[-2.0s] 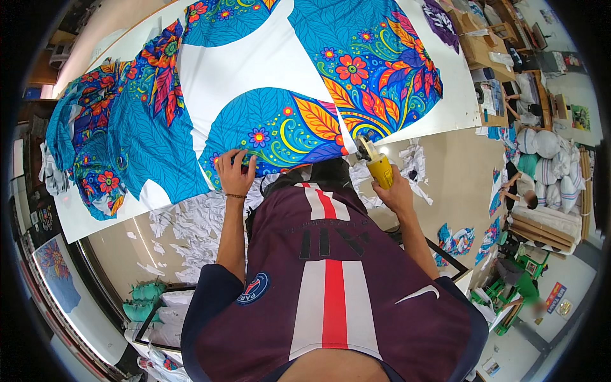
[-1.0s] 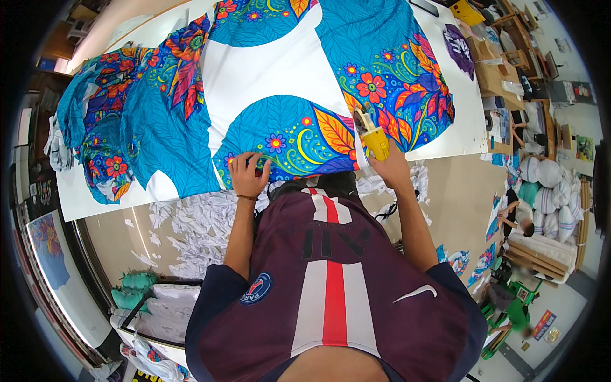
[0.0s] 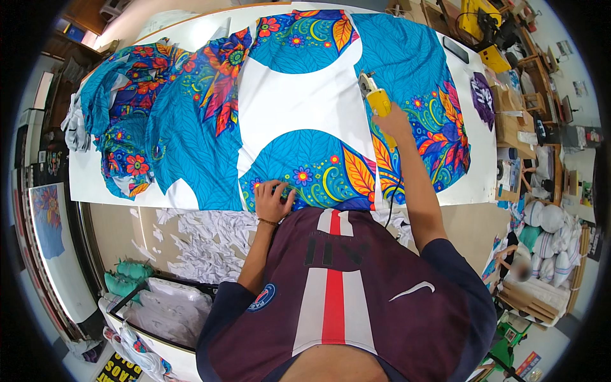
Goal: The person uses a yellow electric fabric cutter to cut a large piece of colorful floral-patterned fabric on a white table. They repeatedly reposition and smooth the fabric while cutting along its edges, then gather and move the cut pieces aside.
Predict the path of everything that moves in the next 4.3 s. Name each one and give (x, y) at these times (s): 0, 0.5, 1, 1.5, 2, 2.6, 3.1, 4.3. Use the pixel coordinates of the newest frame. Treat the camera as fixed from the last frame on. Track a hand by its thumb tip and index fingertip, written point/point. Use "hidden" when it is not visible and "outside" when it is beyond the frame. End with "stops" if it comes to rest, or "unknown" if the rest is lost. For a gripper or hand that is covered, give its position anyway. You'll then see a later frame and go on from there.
yellow electric fabric cutter: (378, 101) (372, 82) (380, 95) (415, 148) (435, 168) (403, 173) (382, 150) (387, 107)
floral and white fabric sheet with logo: (256, 129) (256, 129) (254, 124) (244, 105) (254, 132) (257, 140) (253, 136) (252, 135)
left hand: (292, 191)/(287, 185) (296, 192)/(287, 186) (287, 175)/(284, 175) (270, 118)/(248, 101) (301, 143)/(288, 126) (352, 169)/(348, 160) (318, 152)/(313, 148) (320, 155)/(314, 151)
right hand: (374, 118)/(389, 108) (367, 97)/(383, 88) (374, 106)/(377, 104) (406, 152)/(410, 145) (427, 171)/(432, 165) (395, 185)/(407, 177) (376, 167)/(393, 158) (384, 124)/(397, 114)

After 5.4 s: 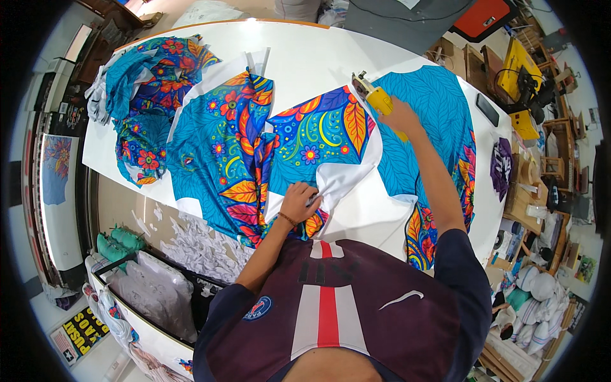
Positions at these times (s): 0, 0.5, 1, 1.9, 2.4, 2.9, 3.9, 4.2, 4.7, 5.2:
yellow electric fabric cutter: (379, 100) (423, 174) (461, 242) (445, 213) (464, 190) (459, 203) stops
teal floral fabric panel: (432, 148) (432, 148) (427, 162) (137, 88) (140, 73) stops
floral and white fabric sheet with logo: (263, 158) (267, 150) (267, 143) (267, 143) (248, 160) (259, 163) (293, 197) (308, 177) (303, 103) (312, 66)
left hand: (321, 199)/(316, 195) (339, 191)/(336, 175) (399, 175)/(401, 163) (121, 89)/(121, 78) (314, 208)/(308, 195) (340, 226)/(340, 218) (322, 309)/(344, 297) (153, 180)/(138, 150) (114, 50)/(121, 44) (64, 115)/(55, 104)
right hand: (379, 117)/(391, 103) (415, 183)/(420, 177) (455, 240)/(456, 237) (445, 208)/(443, 210) (457, 188)/(468, 191) (376, 181)/(370, 170) (374, 190)/(368, 178) (498, 191)/(501, 187) (510, 103)/(501, 91) (550, 211)/(554, 187)

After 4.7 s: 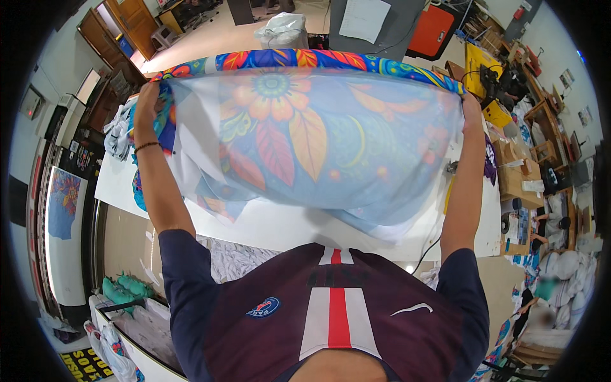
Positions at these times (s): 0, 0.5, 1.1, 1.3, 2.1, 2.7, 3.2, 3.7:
yellow electric fabric cutter: (449, 191) (449, 191) (449, 191) (449, 191) (449, 191) (449, 191) (455, 199) (422, 264)
floral and white fabric sheet with logo: (305, 134) (311, 93) (303, 153) (304, 165) (307, 170) (306, 184) (302, 178) (302, 178)
left hand: (159, 77)/(162, 75) (118, 107)/(109, 98) (171, 189)/(170, 177) (182, 205)/(183, 196) (343, 141)/(338, 127) (361, 94)/(353, 83) (331, 228)/(321, 201) (312, 237)/(303, 204)
right hand: (461, 87)/(453, 82) (523, 145)/(519, 128) (426, 217)/(421, 203) (406, 231)/(403, 220) (398, 223)/(402, 219) (425, 217)/(428, 215) (448, 201)/(451, 204) (410, 269)/(425, 263)

